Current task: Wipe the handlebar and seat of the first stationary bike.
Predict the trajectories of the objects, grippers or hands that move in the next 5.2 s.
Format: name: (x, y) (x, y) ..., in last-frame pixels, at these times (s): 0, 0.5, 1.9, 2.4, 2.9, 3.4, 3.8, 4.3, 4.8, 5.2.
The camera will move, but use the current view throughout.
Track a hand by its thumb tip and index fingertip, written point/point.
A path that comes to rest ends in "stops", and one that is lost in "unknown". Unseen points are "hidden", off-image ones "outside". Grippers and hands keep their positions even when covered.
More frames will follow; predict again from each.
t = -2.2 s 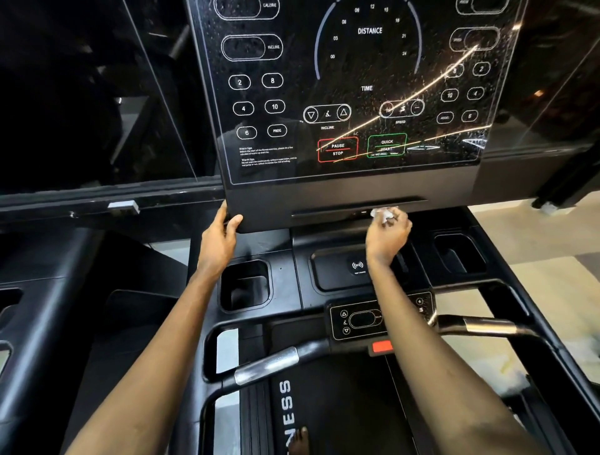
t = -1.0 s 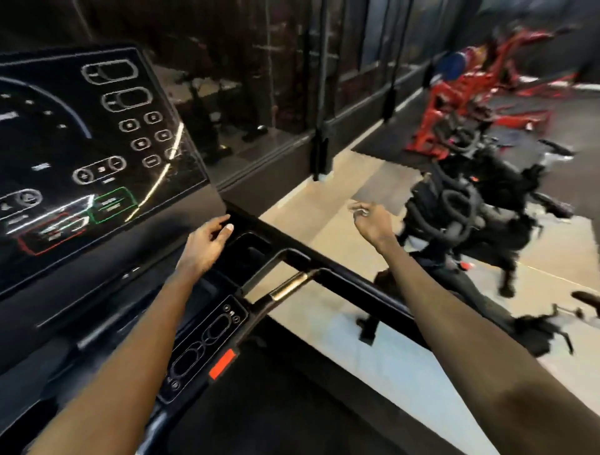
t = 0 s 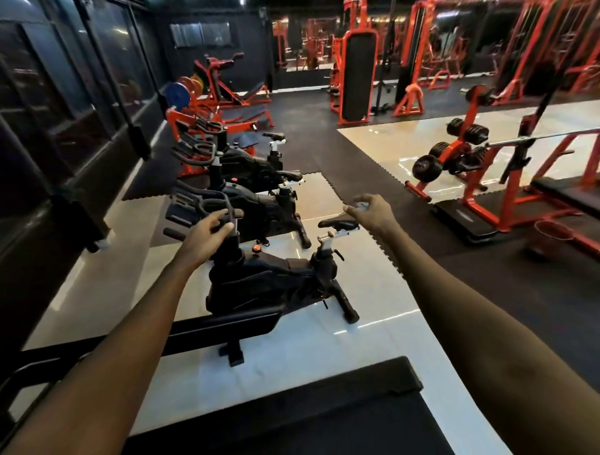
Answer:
small crumpled white wipe: (362, 205) (369, 176) (268, 159) (245, 196) (234, 203) (231, 224) (230, 222) (231, 225) (231, 227) (231, 230)
left hand: (233, 225)/(235, 210) (273, 191)/(268, 181) (222, 185)/(211, 182) (227, 220)/(214, 215) (226, 225)/(217, 223) (229, 236)/(222, 237) (228, 236)/(222, 237) (228, 236)/(222, 236) stops
right hand: (346, 208)/(355, 203) (355, 180)/(362, 178) (263, 161)/(262, 159) (248, 200)/(240, 198) (239, 204)/(230, 202) (235, 227)/(230, 226) stops

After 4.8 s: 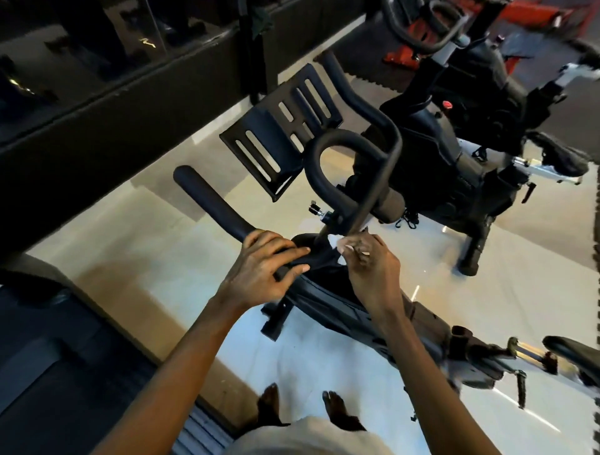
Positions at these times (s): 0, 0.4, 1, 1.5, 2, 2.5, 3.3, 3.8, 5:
small crumpled white wipe: (337, 246) (333, 253) (338, 241) (322, 244) (286, 247) (253, 234) (243, 218) (207, 190) (294, 246)
left hand: (302, 263)/(301, 245) (301, 265)/(305, 247) (277, 259)/(294, 240) (230, 240)/(248, 225) (219, 225)/(228, 213) (200, 196)/(220, 193) (178, 175)/(201, 170) (183, 172)/(200, 165) (202, 214)/(222, 200)
right hand: (345, 245)/(343, 237) (341, 251)/(340, 243) (344, 245)/(344, 242) (329, 251)/(326, 248) (287, 248)/(290, 249) (251, 239)/(252, 235) (245, 218)/(249, 216) (203, 197)/(209, 194) (298, 246)/(305, 245)

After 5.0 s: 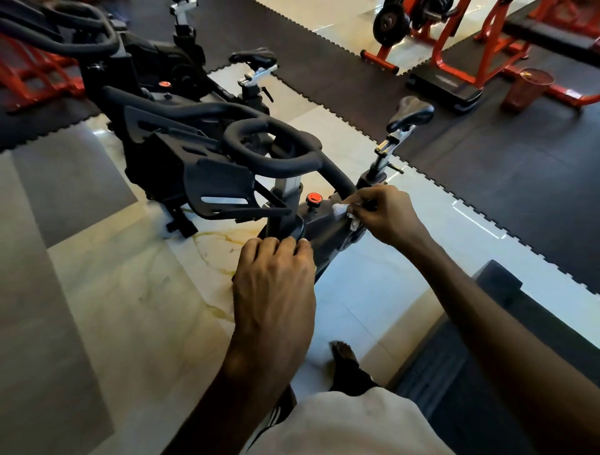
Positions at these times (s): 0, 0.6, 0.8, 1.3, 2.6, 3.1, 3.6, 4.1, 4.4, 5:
small crumpled white wipe: (342, 210) (353, 195) (348, 179) (337, 166) (323, 155) (296, 154) (301, 155) (290, 155) (305, 155) (316, 150)
left hand: (306, 272)/(298, 245) (348, 235)/(334, 225) (358, 219)/(339, 216) (361, 212)/(340, 208) (352, 185)/(333, 187) (349, 184)/(332, 187) (339, 174)/(325, 178) (339, 174)/(327, 179) (335, 169)/(324, 177) (335, 167)/(322, 179)
right hand: (349, 203)/(346, 200) (360, 189)/(354, 182) (356, 178)/(348, 171) (338, 165)/(333, 161) (328, 151)/(322, 154) (298, 149)/(293, 154) (304, 154)/(298, 158) (294, 155)/(286, 159) (303, 154)/(300, 158) (316, 151)/(320, 153)

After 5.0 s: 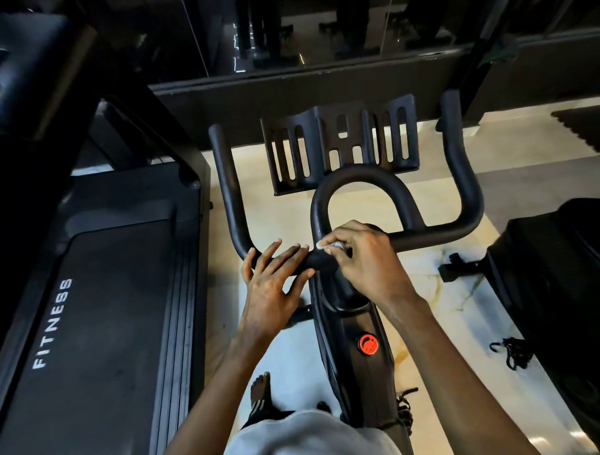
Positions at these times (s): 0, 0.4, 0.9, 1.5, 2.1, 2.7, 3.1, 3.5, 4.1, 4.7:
small crumpled white wipe: (329, 245) (323, 190) (345, 172) (381, 169) (388, 174) (410, 213) (409, 232) (400, 241) (377, 242) (364, 237)
left hand: (308, 270)/(301, 248) (327, 252)/(311, 221) (331, 227)/(313, 190) (330, 217)/(314, 180) (331, 219)/(313, 182) (332, 227)/(314, 186) (325, 256)/(314, 210) (320, 269)/(316, 216) (316, 268)/(315, 216) (320, 263)/(319, 223)
right hand: (329, 248)/(322, 246) (324, 188)/(321, 187) (343, 171)/(341, 164) (377, 168)/(376, 159) (381, 173)/(381, 165) (409, 212)/(403, 206) (407, 229)/(403, 224) (400, 244)/(395, 231) (374, 242)/(374, 228) (367, 231)/(359, 231)

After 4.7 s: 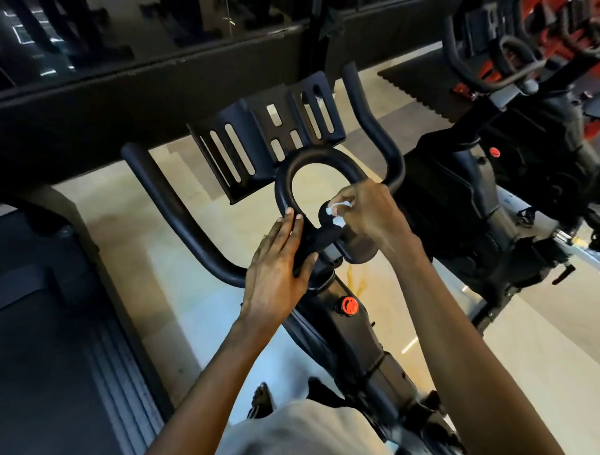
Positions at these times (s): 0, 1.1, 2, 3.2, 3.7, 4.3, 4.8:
small crumpled white wipe: (338, 213) (381, 199) (406, 168) (403, 156) (392, 142) (372, 117) (361, 95)
left hand: (312, 253)/(296, 216) (348, 227)/(340, 203) (383, 199)/(374, 177) (395, 187)/(376, 176) (364, 164)/(346, 150) (368, 157)/(344, 130) (365, 160)/(344, 124)
right hand: (339, 207)/(332, 209) (385, 201)/(380, 188) (411, 170)/(403, 163) (407, 156)/(398, 154) (397, 141)/(388, 140) (378, 117)/(372, 116) (366, 92)/(360, 89)

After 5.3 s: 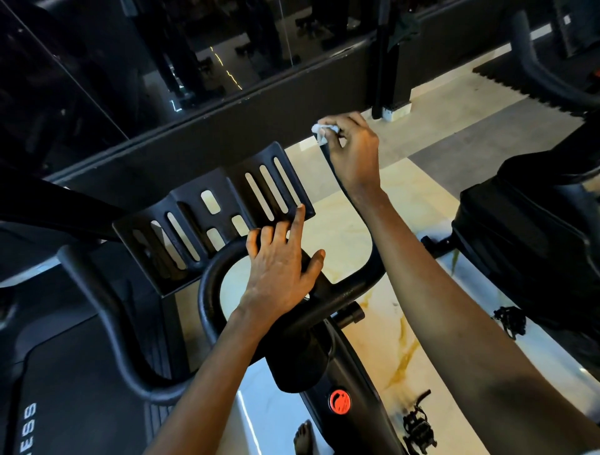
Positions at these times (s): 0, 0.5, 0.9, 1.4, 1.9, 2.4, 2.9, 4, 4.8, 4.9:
small crumpled white wipe: (322, 131) (338, 138) (366, 199) (362, 279) (324, 308) (291, 367) (301, 364) (274, 311) (275, 324) (268, 333)
left hand: (320, 249)/(297, 204) (320, 249)/(301, 207) (321, 270)/(314, 239) (300, 322)/(297, 289) (269, 352)/(265, 312) (253, 361)/(252, 324) (234, 367)/(234, 333) (229, 370)/(217, 323) (228, 376)/(213, 321) (227, 377)/(212, 320)
right hand: (328, 132)/(328, 123) (339, 139)/(338, 136) (368, 198)/(364, 198) (361, 280)/(357, 273) (327, 313)/(322, 300) (286, 376)/(284, 359) (303, 365)/(295, 355) (271, 311)/(270, 307) (281, 328)/(277, 318) (274, 339)/(272, 328)

